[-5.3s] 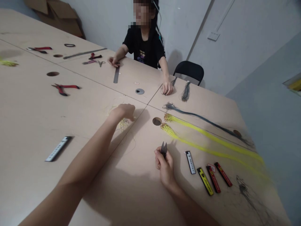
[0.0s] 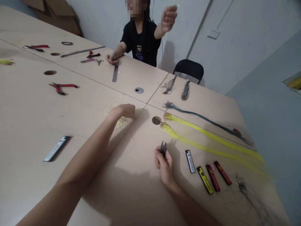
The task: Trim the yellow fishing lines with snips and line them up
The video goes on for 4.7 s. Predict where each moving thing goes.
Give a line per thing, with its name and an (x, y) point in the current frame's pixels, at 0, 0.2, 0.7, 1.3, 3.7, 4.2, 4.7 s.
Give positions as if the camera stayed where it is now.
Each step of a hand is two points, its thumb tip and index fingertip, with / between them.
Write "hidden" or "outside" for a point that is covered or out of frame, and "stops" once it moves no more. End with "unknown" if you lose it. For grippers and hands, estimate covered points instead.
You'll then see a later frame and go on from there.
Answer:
black thread snips: (163, 149) (163, 149) (161, 147) (144, 117) (168, 168) (204, 207) (185, 147)
single yellow fishing line: hidden hidden (131, 117) (136, 118) (4, 79) (148, 131) (177, 137)
right hand: (155, 150)/(156, 152) (155, 150)/(156, 152) (153, 148)/(154, 150) (136, 117)/(137, 118) (163, 165)/(166, 173) (198, 197)/(198, 205) (179, 142)/(178, 142)

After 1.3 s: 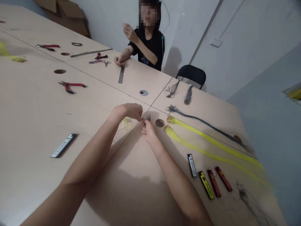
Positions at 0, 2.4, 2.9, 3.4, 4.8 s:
black thread snips: (149, 119) (172, 170) (207, 210) (188, 151) (190, 152)
single yellow fishing line: (142, 119) (33, 79) (156, 133) (180, 141) (182, 146)
right hand: (141, 119)/(142, 120) (167, 167)/(170, 175) (201, 200)/(200, 208) (182, 146)/(181, 145) (183, 146)/(181, 149)

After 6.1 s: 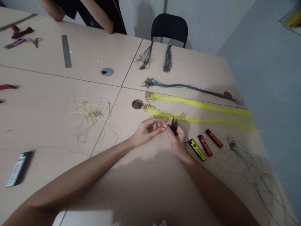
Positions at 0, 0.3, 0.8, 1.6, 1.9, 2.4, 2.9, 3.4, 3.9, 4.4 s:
black thread snips: (174, 126) (174, 126) (174, 126) (173, 125) (173, 122) (161, 130) (167, 128) (183, 147) (237, 140) (284, 134)
single yellow fishing line: (164, 125) (164, 124) (163, 123) (162, 124) (159, 120) (159, 122) (162, 123) (158, 128) (197, 129) (201, 125)
left hand: (165, 129)/(167, 123) (164, 126)/(166, 123) (162, 123)/(161, 126) (161, 125)/(156, 131) (157, 120)/(154, 127) (158, 124)/(152, 131) (161, 126)/(161, 128) (144, 124)/(147, 128) (137, 106)/(136, 112) (147, 108)/(142, 112)
right hand: (165, 125)/(164, 127) (165, 125)/(164, 126) (164, 124)/(164, 126) (164, 124)/(164, 127) (168, 122)/(163, 125) (162, 124)/(155, 125) (169, 123)/(162, 124) (178, 143)/(174, 146) unknown

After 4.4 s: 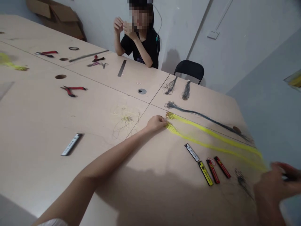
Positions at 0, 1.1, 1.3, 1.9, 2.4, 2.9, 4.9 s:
black thread snips: (289, 173) (180, 161) (179, 161) (170, 156) (142, 119) (141, 120) (151, 130)
single yellow fishing line: hidden hidden hidden (128, 116) (132, 118) (131, 119) (111, 101)
tangle of yellow fishing lines: (126, 119) (126, 121) (126, 121) (126, 123) (127, 125) (127, 124) (127, 122)
left hand: (168, 123)/(163, 125) (126, 134)/(141, 115) (128, 135)/(143, 118) (128, 115)/(126, 115) (129, 117)/(129, 116) (128, 117)/(129, 116) (85, 58)/(92, 58)
right hand: (270, 157)/(277, 159) (172, 157)/(173, 156) (171, 158)/(172, 157) (161, 153)/(160, 154) (132, 119)/(133, 119) (133, 120)/(133, 121) (143, 130)/(143, 133)

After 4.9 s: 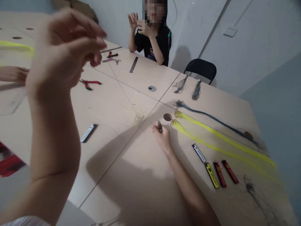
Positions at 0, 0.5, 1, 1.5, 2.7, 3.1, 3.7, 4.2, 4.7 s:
black thread snips: (160, 127) (172, 131) (184, 139) (186, 141) (204, 164) (215, 171) (229, 188) (273, 223) outside
single yellow fishing line: (127, 95) (153, 123) (160, 128) (159, 130) (165, 140) (168, 143) (177, 150) (189, 166) (207, 188)
tangle of yellow fishing lines: (138, 117) (139, 118) (138, 119) (136, 118) (132, 117) (130, 116) stops
left hand: (111, 53)/(114, 54) (136, 121)/(137, 114) (134, 124)/(135, 114) (135, 116)/(135, 107) (130, 109)/(131, 103) (126, 106)/(126, 100) (125, 105)/(125, 100) (124, 105)/(125, 99) (126, 103)/(122, 95)
right hand: (153, 126)/(152, 129) (164, 126)/(160, 128) (177, 131)/(174, 132) (178, 135)/(175, 139) (193, 159)/(190, 160) (203, 167)/(200, 167) (213, 181)/(212, 181) unknown

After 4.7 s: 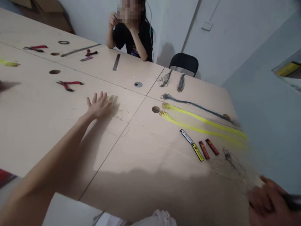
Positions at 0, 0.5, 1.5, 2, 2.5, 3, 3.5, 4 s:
black thread snips: (292, 201) (225, 137) (220, 143) (228, 156) (221, 154) (205, 146) (189, 145) (177, 144)
single yellow fishing line: (193, 162) (189, 133) (162, 106) (161, 143) (164, 146) (165, 148) (165, 147) (151, 135)
left hand: (112, 100)/(106, 93) (183, 149)/(189, 136) (113, 61)/(122, 67) unknown
right hand: (264, 181)/(252, 178) (207, 132)/(201, 133) (203, 139)/(198, 139) (212, 151)/(211, 150) (206, 150)/(204, 149) (190, 142)/(187, 143) unknown

